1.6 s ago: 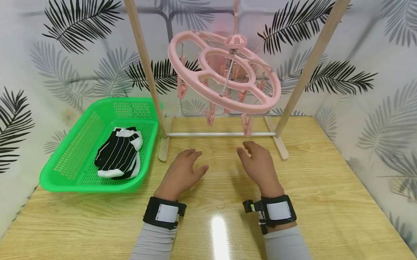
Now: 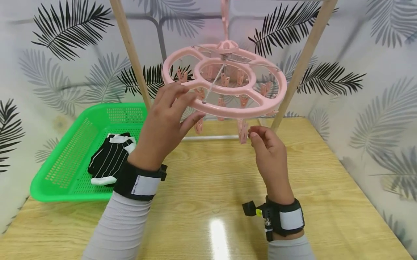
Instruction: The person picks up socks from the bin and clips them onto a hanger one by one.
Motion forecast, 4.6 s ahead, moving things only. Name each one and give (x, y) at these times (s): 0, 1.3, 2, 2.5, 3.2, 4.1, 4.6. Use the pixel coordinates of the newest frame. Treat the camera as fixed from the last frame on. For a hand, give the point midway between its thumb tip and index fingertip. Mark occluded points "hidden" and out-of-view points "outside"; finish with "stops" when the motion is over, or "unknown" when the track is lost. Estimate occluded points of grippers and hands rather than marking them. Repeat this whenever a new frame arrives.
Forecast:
pink round clip hanger: (225, 79) (228, 81) (225, 79) (215, 78) (219, 78) (212, 77) (219, 77)
black sock with white stripes: (111, 158) (111, 158) (111, 158) (111, 158) (111, 158) (125, 157) (127, 157)
left hand: (202, 107) (195, 109) (193, 112) (165, 106) (129, 130) (119, 142) (120, 142)
right hand: (249, 130) (234, 128) (231, 133) (234, 133) stops

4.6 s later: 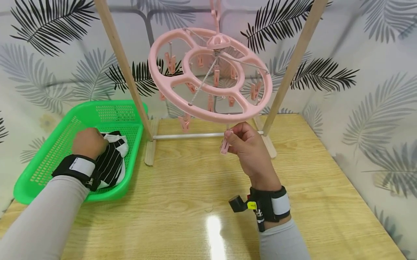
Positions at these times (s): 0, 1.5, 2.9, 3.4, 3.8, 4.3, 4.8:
black sock with white stripes: (110, 160) (186, 170) (206, 169) (206, 167) (206, 166) (209, 167) (210, 166)
left hand: (109, 142) (179, 151) (213, 151) (212, 149) (207, 143) (219, 122) (215, 121)
right hand: (227, 132) (231, 131) (221, 135) (218, 134) (218, 135) (216, 134) (214, 135)

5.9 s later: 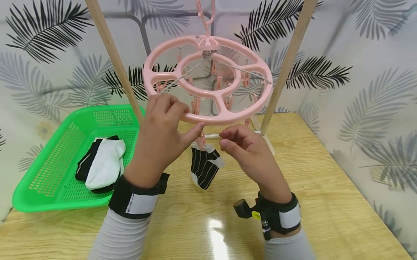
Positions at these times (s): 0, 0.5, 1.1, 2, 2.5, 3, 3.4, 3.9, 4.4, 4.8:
white sock: (105, 163) (105, 163) (105, 163) (105, 163) (105, 163) (105, 163) (110, 164) (113, 162) (117, 150) (123, 135)
left hand: (197, 121) (194, 120) (187, 120) (180, 115) (161, 107) (128, 107) (122, 142) (116, 146) (118, 131) (120, 120)
right hand: (221, 138) (266, 118) (241, 126) (232, 133) (227, 135) (223, 136) (225, 136) (227, 136) stops

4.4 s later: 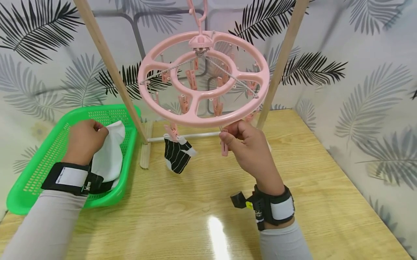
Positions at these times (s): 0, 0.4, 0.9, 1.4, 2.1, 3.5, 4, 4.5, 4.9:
white sock: (109, 152) (112, 138) (147, 153) (184, 164) (199, 169) (204, 172) (202, 173) (201, 171) (200, 169)
left hand: (113, 131) (114, 120) (151, 136) (188, 150) (204, 154) (211, 150) (208, 149) (206, 147) (200, 141)
right hand: (222, 135) (223, 135) (222, 134) (222, 133) (221, 132) (214, 134) (210, 134) stops

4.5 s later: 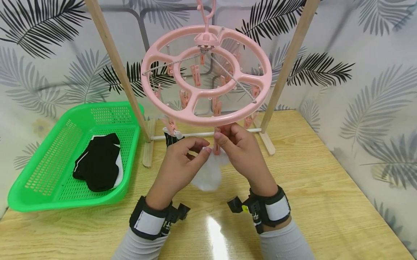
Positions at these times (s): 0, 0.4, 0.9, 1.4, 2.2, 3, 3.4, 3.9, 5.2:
pink round clip hanger: (207, 74) (207, 73) (206, 72) (207, 73) (206, 73) (212, 75) (208, 75) (212, 74) (216, 73)
white sock: (208, 170) (208, 169) (210, 172) (209, 173) (198, 158) stops
left hand: (211, 146) (206, 141) (222, 123) (218, 122) (202, 122) (192, 122) (186, 122) (186, 122) (114, 142)
right hand: (215, 133) (214, 133) (211, 134) (208, 135) (231, 132) (226, 128) (216, 135) (219, 136) (223, 134)

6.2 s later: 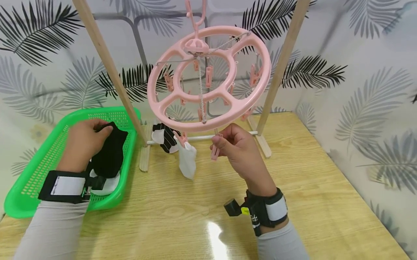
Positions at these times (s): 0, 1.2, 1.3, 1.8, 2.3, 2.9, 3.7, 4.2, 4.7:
black sock: (109, 150) (177, 162) (185, 166) (203, 170) (206, 171) (208, 173) (209, 174) (208, 172) (206, 171)
left hand: (120, 125) (174, 139) (183, 141) (198, 151) (202, 157) (202, 153) (203, 151) (200, 148) (183, 126)

